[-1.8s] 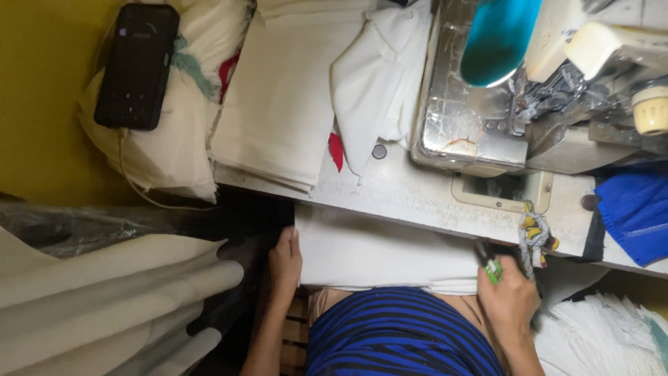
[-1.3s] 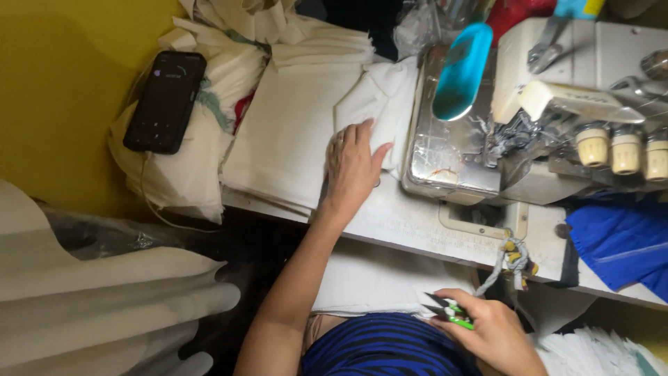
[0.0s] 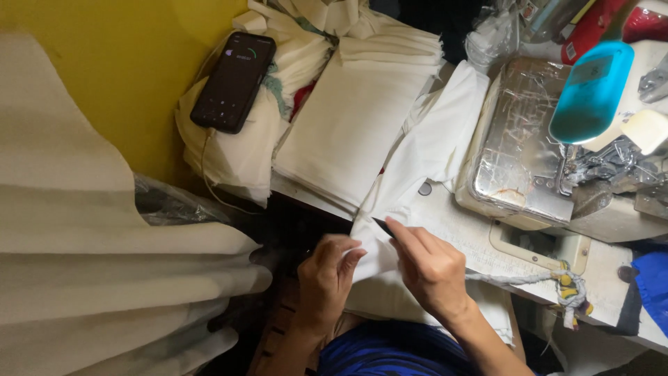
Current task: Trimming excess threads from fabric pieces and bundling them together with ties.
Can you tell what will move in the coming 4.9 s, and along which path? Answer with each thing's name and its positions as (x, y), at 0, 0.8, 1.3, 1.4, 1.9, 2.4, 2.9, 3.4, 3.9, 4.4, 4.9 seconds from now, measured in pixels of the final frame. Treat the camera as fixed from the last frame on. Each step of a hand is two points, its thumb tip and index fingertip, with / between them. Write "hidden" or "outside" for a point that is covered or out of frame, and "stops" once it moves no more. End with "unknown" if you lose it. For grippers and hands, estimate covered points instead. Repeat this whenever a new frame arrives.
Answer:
green-handled thread snips: (386, 229) (432, 245) (393, 226) (406, 242) (481, 301) (520, 314) (499, 326) (493, 303) (404, 229) (468, 247) (437, 226)
white fabric piece: (381, 230) (379, 257) (383, 267) (387, 280) (404, 292) (409, 285) (417, 295) stops
white fabric piece: (449, 131) (449, 131) (449, 131) (449, 131) (449, 131) (449, 131) (435, 149) (423, 180) (385, 213) (399, 207) (399, 247)
left hand: (360, 252)/(357, 247) (358, 284)/(375, 272) (360, 290)/(377, 278) (364, 293)/(379, 281) (329, 262)/(339, 257) (319, 243)/(324, 239) (412, 159)/(398, 163) (388, 207)/(395, 218) (377, 260)/(386, 254) (431, 191)/(405, 165) (376, 274)/(384, 254)
right hand: (396, 237)/(389, 221) (441, 252)/(435, 233) (430, 233)/(397, 218) (405, 252)/(406, 222) (476, 304)/(481, 312) (511, 312)/(515, 332) (495, 335)/(496, 308) (459, 318)/(477, 269) (412, 233)/(409, 218) (458, 254)/(477, 232) (451, 229)/(444, 216)

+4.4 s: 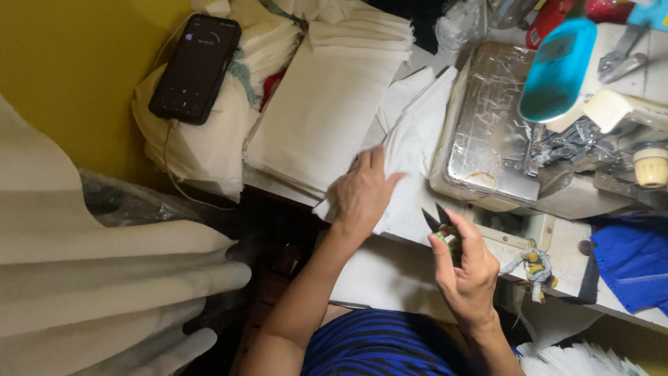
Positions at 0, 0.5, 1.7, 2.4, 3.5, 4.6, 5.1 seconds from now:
green-handled thread snips: (444, 230) (414, 211) (480, 292) (470, 293) (408, 197) (491, 295) (595, 254)
white fabric piece: (376, 193) (377, 234) (390, 277) (395, 287) (395, 287) hidden hidden
white fabric piece: (415, 110) (415, 110) (415, 110) (424, 169) (393, 206) (393, 276) (399, 283)
small stack of white fabric pieces: (388, 294) (388, 294) (388, 294) (388, 294) (388, 294) (388, 294) (403, 290)
left hand: (407, 177)/(380, 152) (355, 262)/(362, 242) (317, 250)/(309, 243) (401, 217)/(386, 209) (366, 223)/(362, 223) (313, 254)/(308, 257) (327, 262)/(316, 246)
right hand: (435, 238)/(452, 215) (427, 213)/(420, 201) (481, 296)/(494, 299) (445, 311)/(459, 262) (414, 203)/(412, 154) (473, 302)/(501, 303) (593, 267)/(609, 253)

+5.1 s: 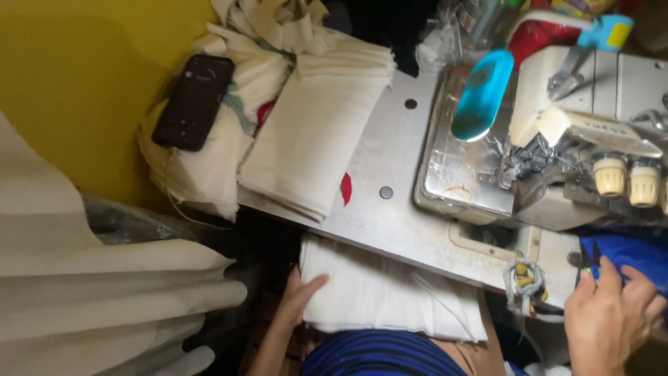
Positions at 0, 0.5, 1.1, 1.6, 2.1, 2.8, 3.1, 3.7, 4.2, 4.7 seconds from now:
small stack of white fabric pieces: (391, 301) (307, 291) (332, 116) (320, 115) hidden hidden hidden hidden hidden hidden
large stack of white fabric pieces: (313, 134) (313, 134) (313, 134) (308, 116) (320, 147) (311, 144) stops
red fabric tie: (345, 188) (345, 188) (345, 188) (345, 188) (345, 188) (390, 127) (344, 111) (344, 125) (322, 114) (333, 112)
left hand: (325, 277)/(316, 262) (263, 244)/(325, 230) (371, 64)/(377, 29) (304, 146)/(269, 109) (336, 181)/(300, 148) (266, 119)/(268, 125) (333, 105)/(335, 106) (344, 125)/(347, 130) (338, 117)/(338, 130) (340, 115)/(341, 130)
right hand: (589, 276)/(603, 262) (326, 289)/(317, 254) (312, 156)/(315, 150) (344, 191)/(351, 163) (392, 171)/(388, 168) (397, 115)/(393, 111) (357, 109)/(348, 105) (322, 104)/(322, 96) (346, 138)/(347, 127) (365, 112)/(364, 116)

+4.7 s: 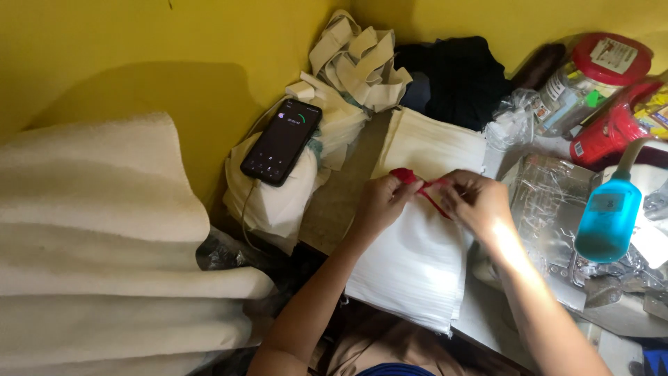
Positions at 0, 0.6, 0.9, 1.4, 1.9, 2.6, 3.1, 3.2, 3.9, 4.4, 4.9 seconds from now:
red fabric tie: (420, 186) (396, 188) (398, 208) (392, 187) (386, 212) (419, 217) (408, 218) (426, 208) (407, 198) (392, 201) (391, 232)
left hand: (417, 184)/(413, 196) (408, 188)/(405, 189) (389, 198)/(406, 190) (383, 174)/(397, 181) (381, 185)/(388, 200) (406, 208)/(402, 207) (399, 201)/(399, 199) (416, 215)/(418, 212) (401, 215)/(391, 220) (393, 205)/(393, 206) (395, 217)/(397, 217)
right hand: (441, 186)/(438, 189) (411, 202)/(416, 205) (410, 206)/(404, 187) (420, 179)/(423, 176) (410, 221)/(401, 217) (420, 221)/(411, 217) (423, 228)/(422, 219) (422, 225)/(422, 217) (402, 197)/(415, 180) (389, 220)/(389, 217) (392, 215)/(389, 202)

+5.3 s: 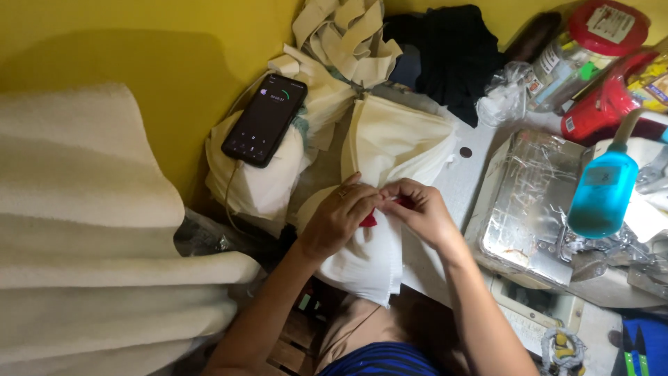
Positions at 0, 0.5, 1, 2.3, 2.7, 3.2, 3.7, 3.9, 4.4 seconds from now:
large stack of white fabric pieces: (378, 201) (377, 199) (368, 196) (293, 116) (295, 112) (286, 67) (295, 92) stops
red fabric tie: (376, 212) (370, 197) (370, 197) (370, 197) (370, 197) (370, 197) hidden hidden hidden
black smartphone: (264, 119) (264, 119) (269, 119) (223, 61) (257, 65) (235, 45) (260, 60) (248, 65) (256, 64)
left hand: (380, 203)/(382, 199) (345, 202)/(348, 206) (287, 145)/(237, 110) (254, 126)/(119, 48) (280, 102)/(213, 47) (265, 86)/(189, 43) (283, 89)/(231, 35) (272, 88)/(217, 44) (319, 117)/(296, 91)
right hand: (377, 204)/(378, 197) (401, 187)/(413, 179) (365, 204)/(394, 208) (265, 122)/(315, 108) (323, 94)/(319, 103) (282, 61)/(345, 8) (300, 127)/(334, 91) (312, 213)/(326, 176) (417, 332)/(426, 297)

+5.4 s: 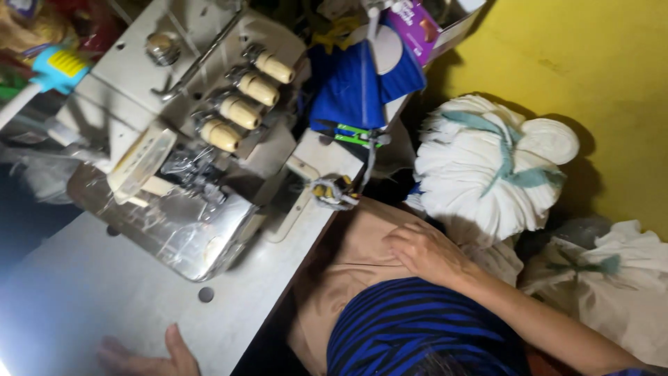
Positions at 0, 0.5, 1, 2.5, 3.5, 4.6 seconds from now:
white fabric bundle with green tie: (493, 167) (495, 170) (518, 142) (523, 158) (548, 136) (538, 139)
right hand: (393, 245)/(387, 241) (499, 144)/(507, 142) (484, 201)/(478, 199) (524, 131)/(528, 131) (541, 170)/(544, 158) (557, 152)/(577, 128)

